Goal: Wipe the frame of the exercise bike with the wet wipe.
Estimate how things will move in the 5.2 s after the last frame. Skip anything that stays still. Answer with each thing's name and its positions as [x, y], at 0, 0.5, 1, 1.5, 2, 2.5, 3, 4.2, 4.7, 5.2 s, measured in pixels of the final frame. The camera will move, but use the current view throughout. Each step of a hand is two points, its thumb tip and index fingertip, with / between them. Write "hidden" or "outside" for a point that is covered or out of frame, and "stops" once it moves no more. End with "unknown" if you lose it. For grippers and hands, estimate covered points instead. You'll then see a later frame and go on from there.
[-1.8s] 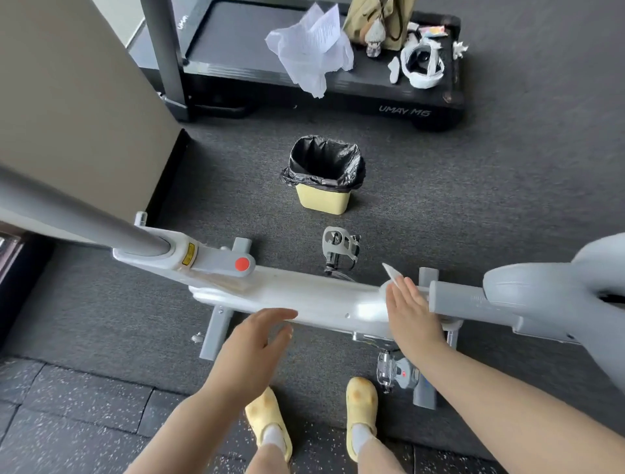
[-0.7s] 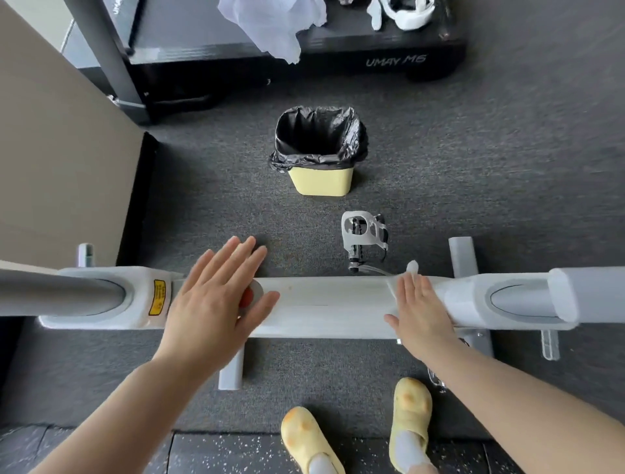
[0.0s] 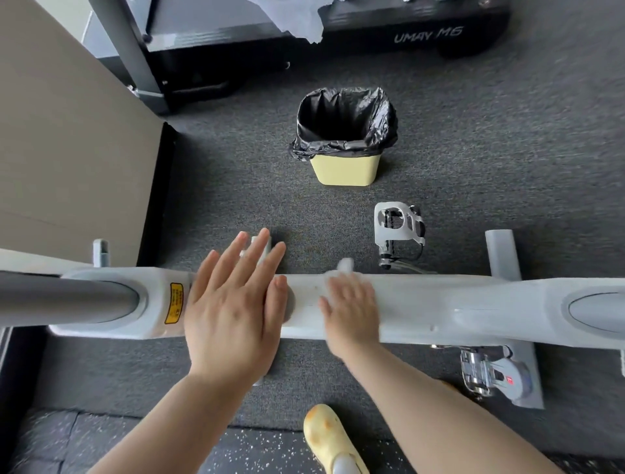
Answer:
white wet wipe: [342, 271] [320, 270] [383, 289] [410, 276] [379, 281] [203, 271] [248, 280] [249, 267] [272, 341] [226, 293]
left hand: [275, 271]/[279, 246] [277, 271]/[281, 248] [274, 273]/[276, 251] [267, 306]/[261, 262] [163, 321]/[161, 267] [171, 359]/[146, 285] [184, 361]/[151, 281] [192, 351]/[189, 280] [194, 359]/[194, 291] [162, 413]/[77, 364]
right hand: [323, 294]/[331, 275] [313, 293]/[311, 279] [387, 324]/[392, 287] [402, 312]/[414, 284] [380, 284]/[376, 285] [189, 356]/[203, 293] [216, 297]/[268, 294] [286, 266]/[261, 277] [292, 290]/[266, 288] [221, 354]/[194, 302]

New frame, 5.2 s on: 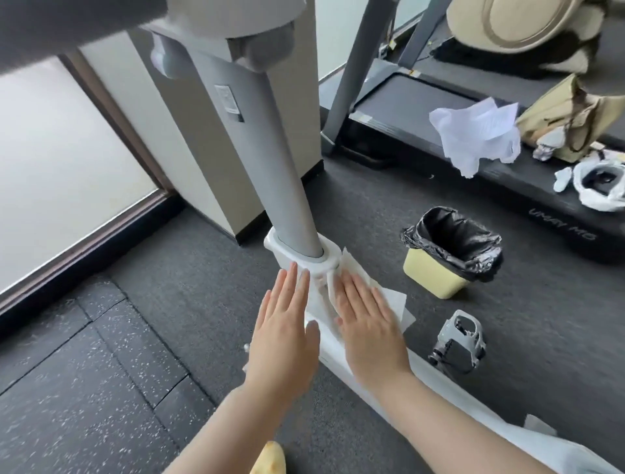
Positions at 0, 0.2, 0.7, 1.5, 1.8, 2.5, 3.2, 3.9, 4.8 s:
white wet wipe: [366, 283] [361, 265] [283, 231] [293, 272] [274, 271] [293, 317] [302, 314] hidden outside
left hand: [311, 314]/[305, 261] [292, 207]/[258, 181] [298, 109]/[200, 74] [250, 265]/[228, 232] [249, 343]/[230, 313] [283, 349]/[270, 326] [250, 411]/[247, 384] [250, 335]/[233, 298] unknown
right hand: [340, 313]/[345, 276] [353, 299]/[358, 271] [300, 268]/[282, 234] [302, 309]/[277, 290] [305, 305]/[278, 285] [322, 330]/[299, 314] [323, 338]/[305, 322] unknown

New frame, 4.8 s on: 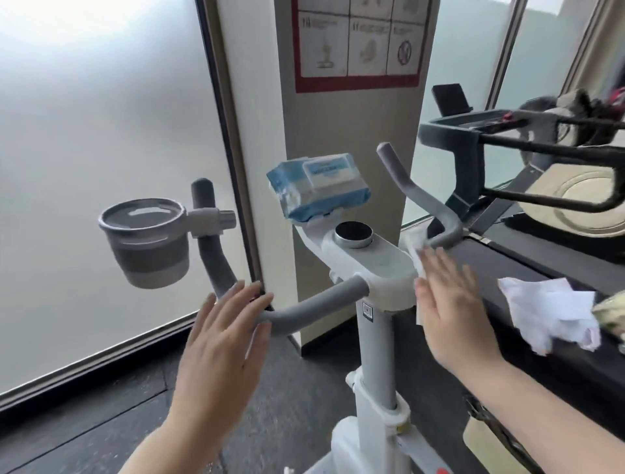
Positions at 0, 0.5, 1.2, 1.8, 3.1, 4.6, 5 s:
white wet wipe: [419, 254] [301, 291] [325, 284] [301, 312] [340, 420] outside outside
left hand: [265, 323]/[273, 298] [288, 327]/[277, 323] [272, 334]/[276, 311] [274, 323]/[271, 311] [324, 446]/[333, 424] [344, 449]/[352, 428] [344, 449]/[353, 425]
right hand: [415, 277]/[411, 244] [299, 308]/[296, 292] [340, 282]/[342, 278] [300, 293]/[298, 310] [341, 444]/[347, 423] outside outside

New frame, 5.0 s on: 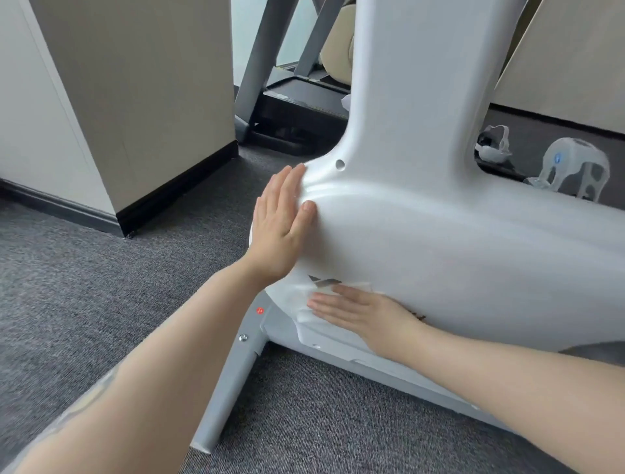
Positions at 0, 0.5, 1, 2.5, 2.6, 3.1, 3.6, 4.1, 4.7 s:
white wet wipe: [314, 296] [312, 325] [372, 286] [503, 250] [404, 313] [511, 288] outside outside outside
left hand: [306, 199]/[299, 165] [308, 202]/[298, 164] [309, 204]/[294, 167] [470, 246]/[497, 195] [470, 247]/[497, 198] [487, 258]/[507, 204] [580, 301]/[612, 252] [611, 310]/[621, 251] [539, 290]/[576, 244]
right hand: [355, 319]/[314, 307] [359, 344]/[326, 329] [427, 304]/[382, 290] [482, 299]/[500, 260] [442, 342]/[420, 314] [480, 321]/[511, 291] outside outside outside

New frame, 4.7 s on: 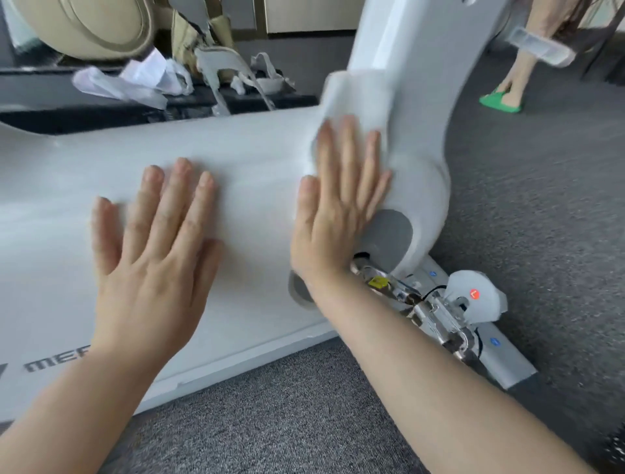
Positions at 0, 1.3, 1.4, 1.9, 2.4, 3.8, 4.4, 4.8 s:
white wet wipe: [353, 109] outside outside [79, 302] [217, 101] [578, 472] hidden hidden
left hand: [208, 238]/[195, 174] outside outside outside outside unknown
right hand: [314, 167]/[332, 122] [59, 382]/outside [17, 410]/outside [141, 312]/[73, 312] [219, 144]/[236, 104] outside/[556, 431] unknown

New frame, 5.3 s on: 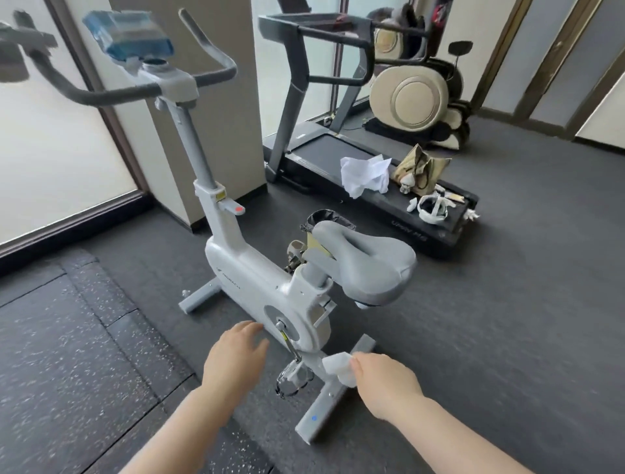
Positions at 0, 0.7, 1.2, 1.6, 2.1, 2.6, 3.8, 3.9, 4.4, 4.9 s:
white wet wipe: [340, 367] [462, 275] [424, 245] [395, 208] [369, 197] [317, 211] [259, 267] [252, 256] [269, 238] [316, 297]
left hand: [262, 333]/[263, 317] [401, 330]/[389, 329] [409, 276]/[398, 281] [386, 230]/[373, 236] [383, 226]/[373, 234] [339, 227]/[329, 233] [291, 280]/[281, 281] [291, 280]/[281, 281] [319, 301]/[313, 296] [319, 309]/[308, 316]
right hand: [353, 357]/[354, 366] [474, 269]/[473, 275] [436, 236]/[433, 240] [405, 199]/[399, 207] [368, 191]/[372, 195] [312, 202]/[316, 211] [264, 261]/[256, 267] [258, 255]/[249, 256] [277, 231]/[263, 239] [325, 299]/[316, 300]

